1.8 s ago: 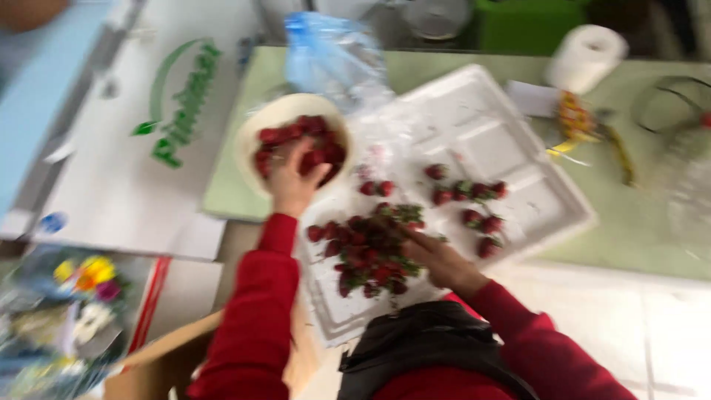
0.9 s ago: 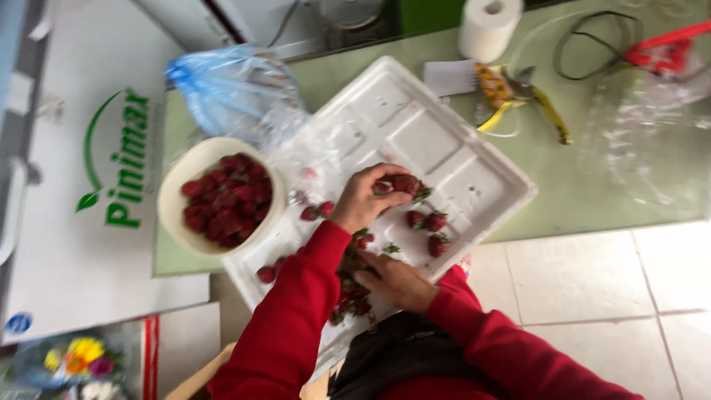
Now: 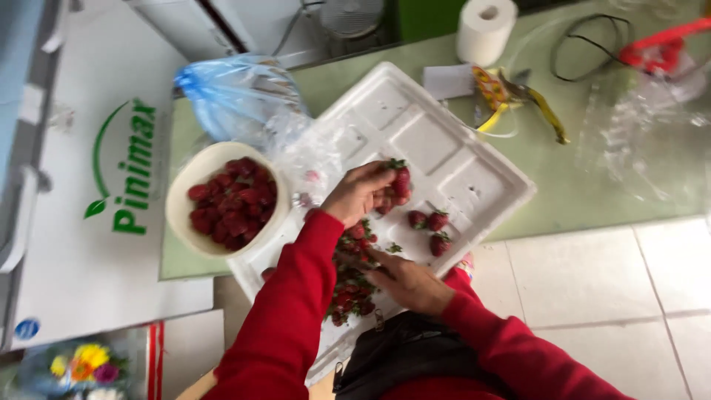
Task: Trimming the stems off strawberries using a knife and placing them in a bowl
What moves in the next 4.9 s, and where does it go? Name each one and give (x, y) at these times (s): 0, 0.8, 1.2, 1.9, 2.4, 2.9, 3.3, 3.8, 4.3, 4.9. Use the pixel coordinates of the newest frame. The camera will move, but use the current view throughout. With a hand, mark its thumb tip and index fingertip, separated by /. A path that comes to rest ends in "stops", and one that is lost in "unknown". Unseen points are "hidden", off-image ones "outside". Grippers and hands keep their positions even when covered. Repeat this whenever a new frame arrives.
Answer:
knife with wooden handle: (375, 264) (366, 282) (362, 274) (374, 267) (366, 263) (343, 264) (335, 271) (378, 269) (368, 270) (375, 271)
red strawberry: (400, 181) (319, 267) (326, 272) (298, 264) (300, 261) (298, 264) (296, 263) (271, 267) (249, 188) hidden
left hand: (395, 175)/(400, 169) (314, 251)/(326, 241) (327, 255)/(327, 241) (327, 268)/(302, 233) (330, 267)/(309, 239) (327, 264)/(306, 243) (324, 265)/(303, 247) (300, 263)/(277, 246) (278, 188)/(259, 165) (407, 201)/(406, 181)
right hand: (369, 272)/(368, 250) (351, 268)/(329, 245) (354, 269)/(334, 247) (369, 249)/(345, 241) (362, 250)/(342, 244) (344, 273)/(336, 234) (334, 276)/(321, 243) (362, 254)/(362, 249) (356, 268)/(362, 257) (361, 272)/(363, 259)

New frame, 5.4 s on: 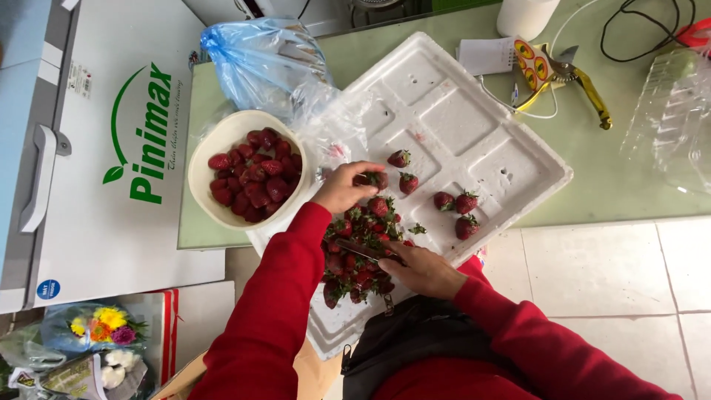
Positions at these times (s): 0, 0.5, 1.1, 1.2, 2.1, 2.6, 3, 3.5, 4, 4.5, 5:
knife with wooden handle: (383, 259) (397, 259) (384, 259) (385, 258) (398, 252) (409, 236) (399, 247) (384, 251) (401, 241) (365, 257) (393, 244)
red strawberry: (443, 201) (444, 200) (412, 184) (405, 185) (354, 233) (349, 240) (333, 240) (342, 236) (336, 232) (340, 229) (342, 235)
left hand: (375, 190)/(382, 168) (435, 210)/(443, 193) (402, 177)/(415, 176) (391, 176)/(407, 175) (344, 227)/(352, 211) (342, 241)/(345, 217) (337, 242)/(327, 216) (349, 238)/(340, 216) (336, 242)/(330, 215) (354, 241)/(341, 226) (351, 250)/(336, 219)
right hand: (379, 262)/(381, 246) (381, 266)/(386, 259) (380, 266)/(380, 246) (381, 266)/(379, 247) (390, 239)/(367, 223) (396, 221)/(384, 203) (388, 233)/(375, 209) (379, 241)/(361, 220) (396, 229)/(384, 218) (352, 264)/(351, 218) (386, 227)/(372, 209)

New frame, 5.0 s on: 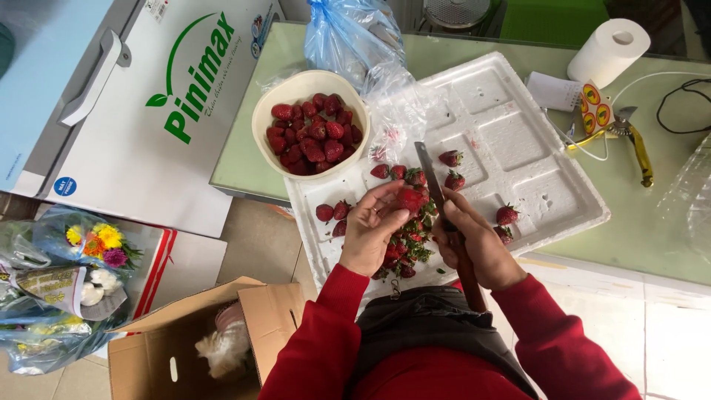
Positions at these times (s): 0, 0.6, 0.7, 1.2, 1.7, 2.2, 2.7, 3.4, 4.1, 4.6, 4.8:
knife with wooden handle: (448, 224) (434, 231) (429, 224) (446, 227) (441, 237) (448, 230) (448, 231) (422, 227) (437, 229) (437, 223) (442, 234)
red strawberry: (410, 199) (406, 203) (409, 204) (407, 209) (397, 198) (403, 205) (391, 200) (397, 202) (405, 201) (395, 207) (379, 198)
left hand: (410, 217)/(402, 186) (416, 212)/(404, 189) (415, 212)/(404, 190) (409, 226)/(401, 200) (396, 210)/(389, 190) (392, 215)/(392, 188) (379, 206)/(388, 187) (387, 208)/(392, 189) (395, 207)/(394, 192) (402, 217)/(394, 193) (385, 210)/(380, 186)
right hand: (449, 206)/(433, 189) (428, 220)/(417, 191) (426, 220)/(419, 190) (440, 209)/(429, 194) (437, 217)/(423, 197) (444, 207)/(428, 195) (444, 208)/(427, 200) (416, 229)/(407, 195) (435, 208)/(417, 190) (438, 205)/(424, 189) (430, 212)/(423, 198)

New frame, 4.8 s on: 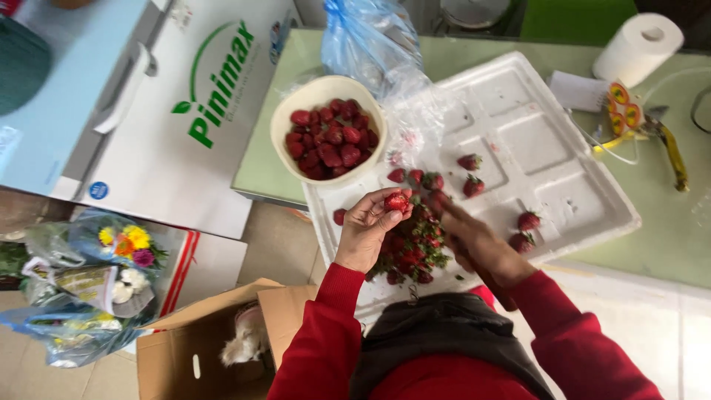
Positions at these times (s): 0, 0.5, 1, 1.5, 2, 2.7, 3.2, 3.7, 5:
knife with wooden handle: (461, 239) (461, 238) (454, 240) (452, 241) (481, 232) (580, 208) (487, 211) (458, 234) (520, 224)
red strawberry: (397, 202) (355, 128) hidden hidden hidden hidden hidden hidden hidden
red strawberry: (529, 221) (529, 221) (529, 221) (533, 201) (413, 196) hidden hidden hidden hidden
red strawberry: (521, 242) (521, 242) (521, 242) (521, 242) (521, 242) (507, 229) (441, 196) hidden hidden
left hand: (403, 214)/(398, 189) (376, 136)/(367, 106) (499, 207)/(498, 195) (540, 200)/(531, 201) (423, 196)/(422, 184) (508, 238)/(501, 231) (459, 201)/(418, 181) (438, 193)/(377, 174) (399, 195)/(375, 178)
right hand: (448, 216)/(442, 202) (435, 229)/(435, 222) (435, 241)/(435, 243) (433, 244)/(433, 242) (459, 223)/(462, 217) (569, 185)/(551, 180) (480, 230)/(491, 175) (450, 251)/(465, 180) (523, 218)/(525, 183)

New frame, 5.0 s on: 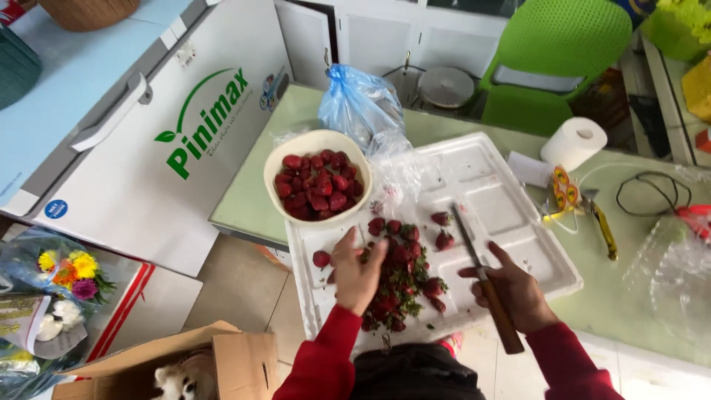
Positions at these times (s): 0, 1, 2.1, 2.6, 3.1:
knife with wooden handle: (484, 278) (499, 266) (522, 268) (538, 268) (521, 270)
left hand: (381, 242)/(356, 224) (382, 248)/(354, 228) (367, 245)/(336, 240) (379, 246)/(344, 243) (336, 311)/(330, 293)
right hand: (486, 272)/(487, 241) (490, 275)/(517, 236) (476, 279)/(483, 251) (533, 279)/(524, 254) (498, 260)/(480, 245)

